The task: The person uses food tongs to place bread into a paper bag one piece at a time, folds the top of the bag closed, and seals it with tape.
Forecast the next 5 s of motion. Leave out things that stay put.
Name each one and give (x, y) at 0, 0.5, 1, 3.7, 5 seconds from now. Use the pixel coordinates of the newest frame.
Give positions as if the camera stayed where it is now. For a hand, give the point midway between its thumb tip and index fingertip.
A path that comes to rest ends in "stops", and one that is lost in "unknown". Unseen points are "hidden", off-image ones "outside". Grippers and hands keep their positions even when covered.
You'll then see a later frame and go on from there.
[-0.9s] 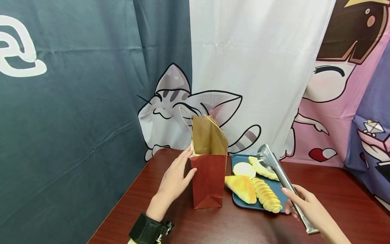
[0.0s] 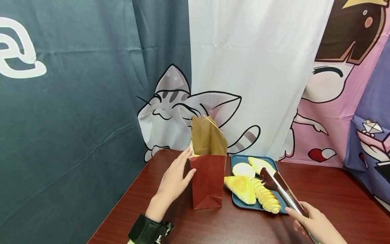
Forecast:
metal food tongs: (290, 201) (287, 206) (287, 213) (290, 215) (284, 204)
long ridged spiral bread: (266, 196) (266, 196) (266, 196) (271, 191) (262, 179)
right hand: (283, 209) (284, 216) (286, 220) (289, 228) (278, 216)

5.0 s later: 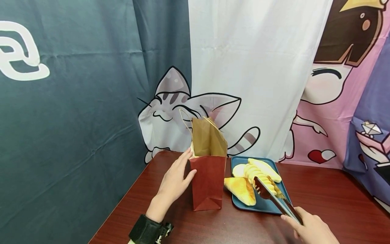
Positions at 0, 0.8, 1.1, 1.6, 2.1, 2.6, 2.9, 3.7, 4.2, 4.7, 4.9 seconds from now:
metal food tongs: (283, 205) (279, 195) (277, 192) (275, 183) (270, 176) (260, 166) (251, 162) (237, 159) (238, 163) (254, 168) (262, 170)
long ridged spiral bread: (260, 180) (255, 167) (253, 162) (249, 151) (242, 143) (232, 135) (226, 132) (216, 132) (209, 145) (204, 156) (204, 156)
right hand: (278, 217) (275, 207) (273, 203) (271, 197) (264, 186) (258, 183) (249, 177) (236, 174) (237, 177) (249, 180) (258, 183)

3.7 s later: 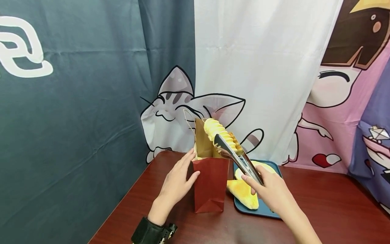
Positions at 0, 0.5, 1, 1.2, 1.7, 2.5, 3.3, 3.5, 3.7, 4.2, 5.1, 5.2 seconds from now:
metal food tongs: (241, 162) (242, 166) (258, 171) (267, 174) (272, 200) (272, 216) (272, 216) (271, 215) (273, 214) (275, 210) (276, 201) (276, 199)
long ridged spiral bread: (219, 134) (212, 146) (207, 158) stops
triangular toasted bread: (243, 192) (243, 192) (243, 192) (243, 192) (243, 192) (243, 192) (243, 191) (243, 190) (244, 188) (245, 180) (247, 168) (247, 166)
right hand: (240, 177) (241, 181) (254, 183) (262, 187) (271, 212) (275, 229) (271, 228) (271, 228) (273, 228) (273, 223) (275, 217) (275, 216)

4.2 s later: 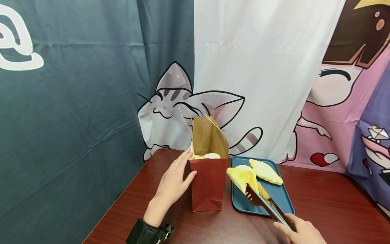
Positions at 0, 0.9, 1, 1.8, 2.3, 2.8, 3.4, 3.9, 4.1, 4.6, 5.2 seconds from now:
metal food tongs: (273, 209) (275, 200) (275, 199) (274, 186) (265, 176) (244, 159) (255, 165) (266, 167) (268, 174) (269, 192) (261, 196)
triangular toasted bread: (243, 179) (246, 167) (245, 166) (245, 149) (233, 134) (213, 124) (209, 152) stops
right hand: (271, 223) (273, 216) (273, 215) (271, 204) (263, 192) (239, 171) (248, 176) (260, 178) (264, 183) (265, 200) (256, 204)

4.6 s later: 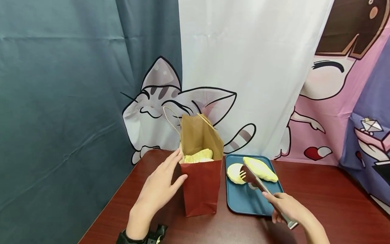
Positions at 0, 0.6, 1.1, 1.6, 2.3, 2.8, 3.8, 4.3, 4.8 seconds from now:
metal food tongs: (265, 192) (257, 196) (260, 194) (264, 186) (266, 178) (267, 175) (263, 172) (256, 171) (252, 172)
round pale bun: (237, 174) (237, 174) (237, 169) (239, 157) (241, 144) (241, 138) (236, 130) (227, 131) (222, 134)
right hand: (261, 201) (252, 204) (255, 201) (259, 195) (261, 187) (261, 184) (259, 183) (253, 185) (249, 187)

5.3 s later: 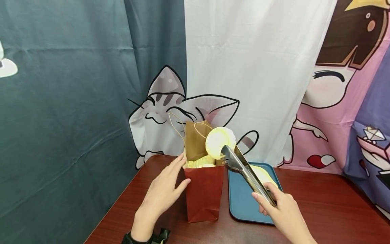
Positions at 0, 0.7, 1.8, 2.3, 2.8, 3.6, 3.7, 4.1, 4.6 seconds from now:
metal food tongs: (252, 179) (251, 176) (286, 183) (287, 189) (286, 194) (282, 197) stops
round pale bun: (221, 142) (199, 156) stops
right hand: (249, 193) (248, 189) (282, 190) (286, 197) (286, 204) (282, 206) (280, 205) stops

